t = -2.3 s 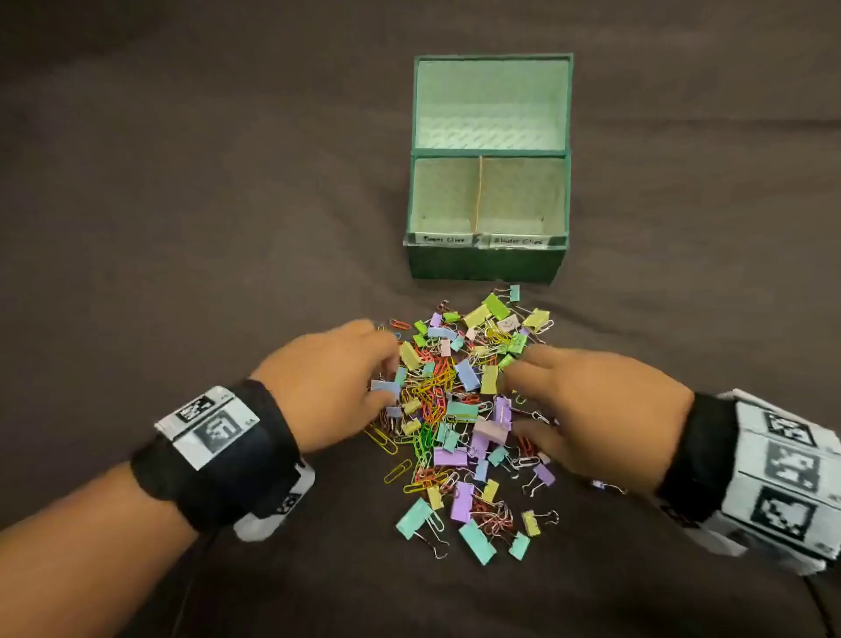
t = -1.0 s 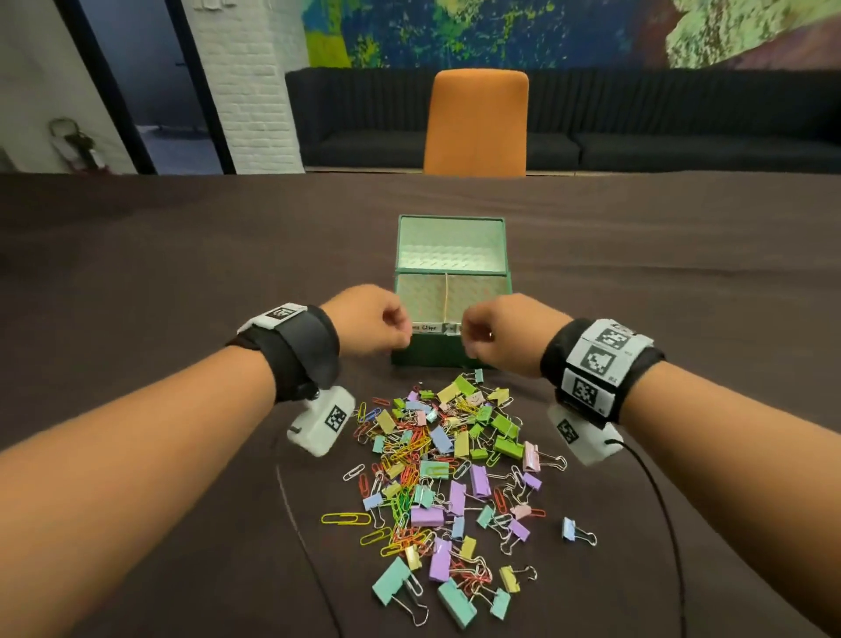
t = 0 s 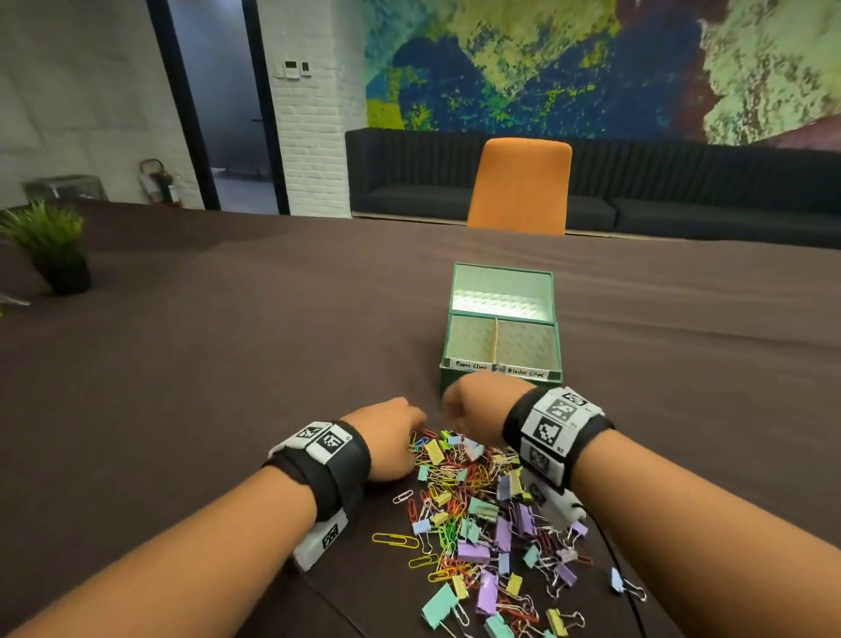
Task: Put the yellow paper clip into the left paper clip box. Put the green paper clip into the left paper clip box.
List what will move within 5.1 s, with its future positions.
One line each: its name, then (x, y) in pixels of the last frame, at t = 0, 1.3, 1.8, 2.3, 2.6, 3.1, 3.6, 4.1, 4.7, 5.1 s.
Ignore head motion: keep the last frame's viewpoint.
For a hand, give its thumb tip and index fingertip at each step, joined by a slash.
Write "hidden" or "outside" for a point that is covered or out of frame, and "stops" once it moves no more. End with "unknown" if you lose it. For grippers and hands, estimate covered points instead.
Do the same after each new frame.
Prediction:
small green binder clip: hidden (475, 429) (475, 429) (475, 429) (475, 429) (505, 380) (484, 403) (484, 403) (484, 417) (496, 427)
yellow binder clip: (495, 431) (495, 431) (495, 431) (493, 432) (499, 437) (532, 357) (539, 322) hidden hidden hidden
small teal binder clip: (522, 421) (522, 421) (522, 421) (522, 421) (522, 421) (522, 421) (522, 421) (526, 395) (531, 359) hidden
left hand: (412, 453)/(422, 429) (417, 364)/(424, 361) (454, 323)/(464, 315) (451, 442)/(449, 425) (472, 456)/(461, 454) (458, 413)/(475, 402) (512, 334)/(514, 315) (482, 406)/(501, 399) (480, 421)/(488, 411) (491, 421)/(508, 406)
right hand: (460, 418)/(451, 422) (459, 377)/(450, 381) (477, 326)/(473, 328) (498, 440)/(476, 424) (508, 430)/(503, 429) (534, 370)/(536, 360) (534, 331)/(542, 313) (534, 412)/(502, 406) (529, 364)/(527, 360) (542, 376)/(544, 375)

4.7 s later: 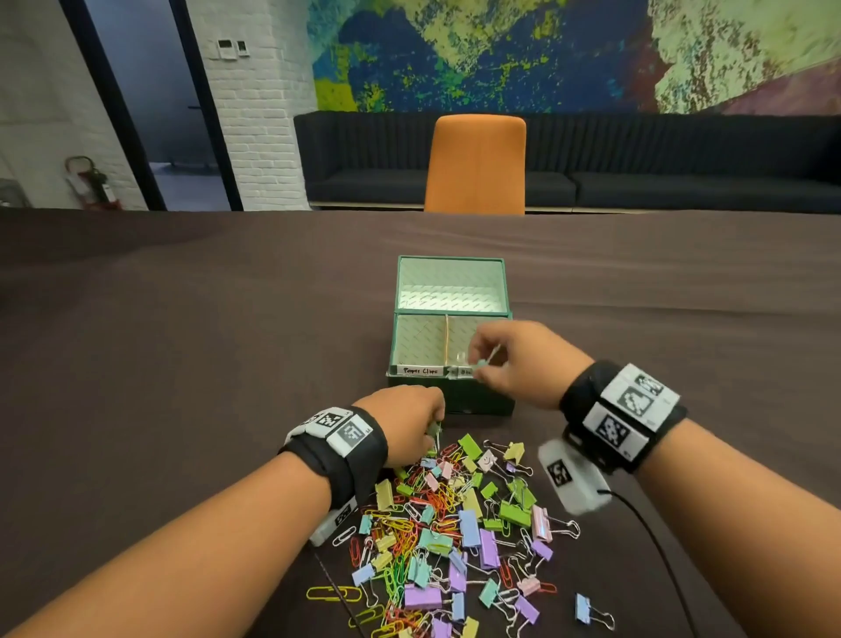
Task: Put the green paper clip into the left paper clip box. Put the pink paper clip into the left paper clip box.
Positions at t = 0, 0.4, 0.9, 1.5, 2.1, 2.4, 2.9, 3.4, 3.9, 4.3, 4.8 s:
small green binder clip: (435, 430) (449, 441) (458, 338) hidden hidden hidden hidden hidden hidden hidden hidden
yellow binder clip: (514, 451) (514, 451) (512, 424) hidden hidden hidden hidden hidden hidden hidden hidden
left hand: (431, 435)/(439, 422) (441, 436)/(461, 415) (474, 351)/(461, 340) (408, 444)/(414, 438) (345, 472)/(362, 460) (353, 474)/(355, 480) (382, 499)/(397, 505) (387, 507)/(378, 516) (393, 394)/(389, 402) (397, 344)/(411, 338) (414, 422)/(409, 424)
right hand: (478, 370)/(474, 366) (493, 382)/(495, 381) (517, 437)/(504, 424) (489, 368)/(468, 342) (465, 448)/(460, 458) (448, 464)/(439, 454) (447, 464)/(430, 484) (438, 503)/(433, 508) (433, 380)/(432, 373) (435, 333)/(424, 330) (458, 452)/(443, 450)

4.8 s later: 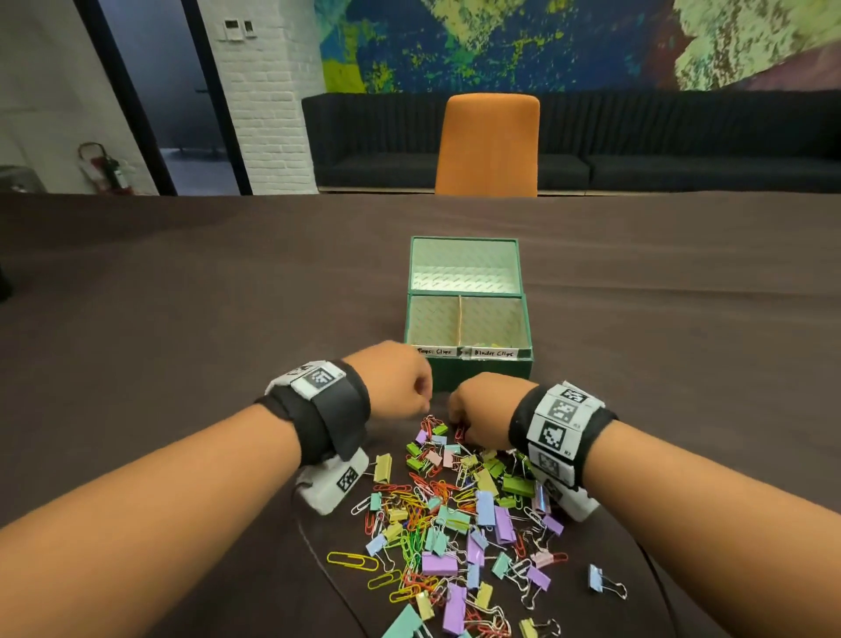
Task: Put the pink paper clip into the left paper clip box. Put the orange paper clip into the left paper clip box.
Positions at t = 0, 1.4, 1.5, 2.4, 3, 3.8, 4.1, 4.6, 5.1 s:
orange paper clip: hidden (432, 342) (433, 322) hidden hidden hidden hidden hidden hidden
left hand: (428, 399)/(423, 402) (408, 432)/(408, 434) (415, 393)/(419, 390) (430, 439)/(424, 433) (413, 434)/(413, 441) (412, 480)/(412, 460) (397, 436)/(393, 441) (390, 431)/(387, 431) (384, 458)/(392, 458)
right hand: (471, 430)/(456, 427) (439, 342)/(437, 345) (441, 318)/(437, 325) (451, 431)/(450, 432) (449, 424)/(458, 413) (444, 436)/(435, 439) (434, 468)/(432, 465) (446, 421)/(448, 405) (438, 456)/(429, 464)

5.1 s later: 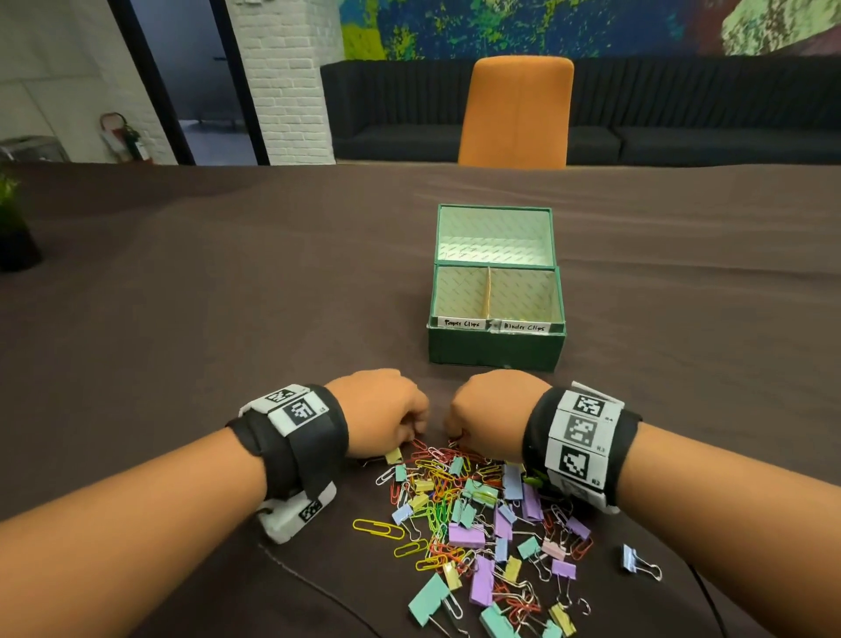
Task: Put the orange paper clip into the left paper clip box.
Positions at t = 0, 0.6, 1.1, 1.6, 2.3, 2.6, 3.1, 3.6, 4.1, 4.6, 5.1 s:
yellow paper clip: hidden hidden hidden hidden hidden hidden hidden hidden (425, 465) (421, 423) (430, 289)
pink paper clip: hidden hidden (432, 404) (432, 404) (414, 394) (448, 288) hidden hidden hidden hidden hidden
left hand: (411, 429)/(418, 430) (418, 443)/(424, 447) (451, 305)/(448, 302) (440, 426)/(451, 395) (409, 389)/(411, 391) (434, 287)/(445, 290) (428, 388)/(439, 382) (417, 468)/(439, 440) (420, 466)/(421, 459) (410, 435)/(412, 428) (423, 309)/(423, 305)
right hand: (466, 429)/(456, 437) (480, 300)/(477, 302) (501, 278)/(467, 268) (468, 405)/(453, 397) (475, 457)/(459, 458) (474, 410)/(467, 406) (467, 325)/(453, 330) (488, 473)/(470, 453) (484, 432)/(476, 440) (453, 485)/(454, 465) (471, 319)/(479, 315)

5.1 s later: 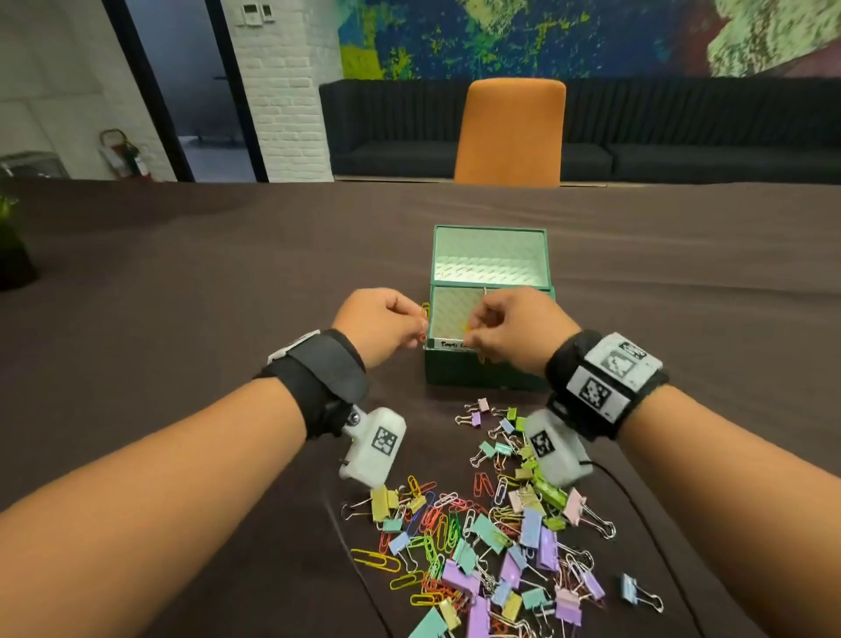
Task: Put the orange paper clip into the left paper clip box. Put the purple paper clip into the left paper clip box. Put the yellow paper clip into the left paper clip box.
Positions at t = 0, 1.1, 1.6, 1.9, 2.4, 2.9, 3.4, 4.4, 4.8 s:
left hand: (419, 330)/(419, 327) (382, 526)/(373, 493) (386, 512)/(385, 488) (403, 482)/(414, 454) (419, 473)/(426, 484) (380, 483)/(411, 466) (387, 491)/(383, 488) (423, 354)/(426, 338) (341, 498)/(354, 479)
right hand: (467, 341)/(475, 337) (439, 533)/(433, 498) (461, 492)/(452, 499) (456, 430)/(459, 424) (447, 289)/(439, 290) (429, 541)/(418, 476) (446, 501)/(436, 505) (457, 326)/(457, 307) (435, 505)/(419, 485)

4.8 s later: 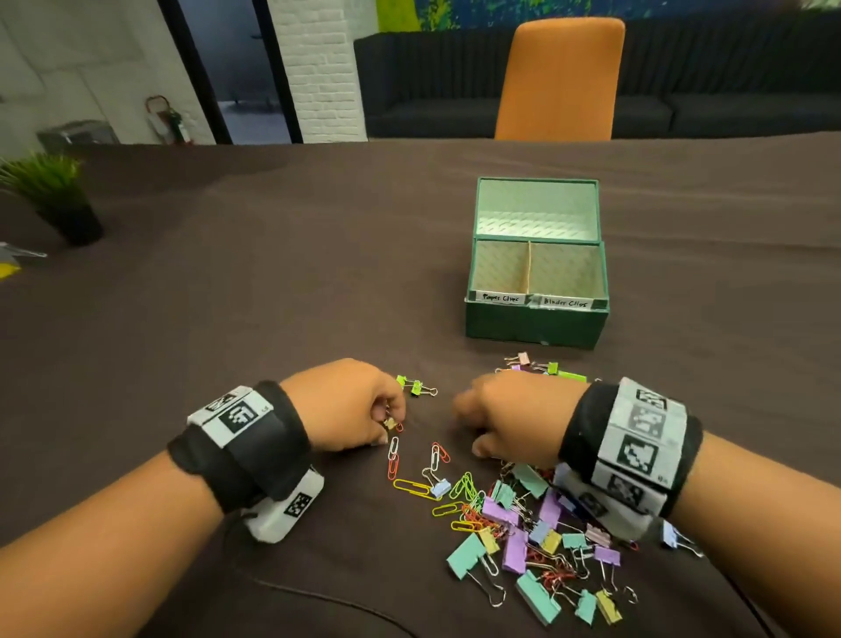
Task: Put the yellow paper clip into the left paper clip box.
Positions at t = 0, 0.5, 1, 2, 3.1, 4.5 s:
large yellow paper clip: (415, 488) (415, 488) (415, 488) (437, 391) hidden hidden
left hand: (384, 436)/(397, 420) (386, 430)/(424, 420) (389, 429)/(393, 428) (427, 398)/(428, 399) (452, 488)/(463, 456) (458, 497)/(465, 499)
right hand: (474, 446)/(459, 428) (462, 464)/(457, 466) (469, 462)/(461, 464) (474, 373)/(477, 367) (521, 525)/(483, 474) (520, 474)/(515, 483)

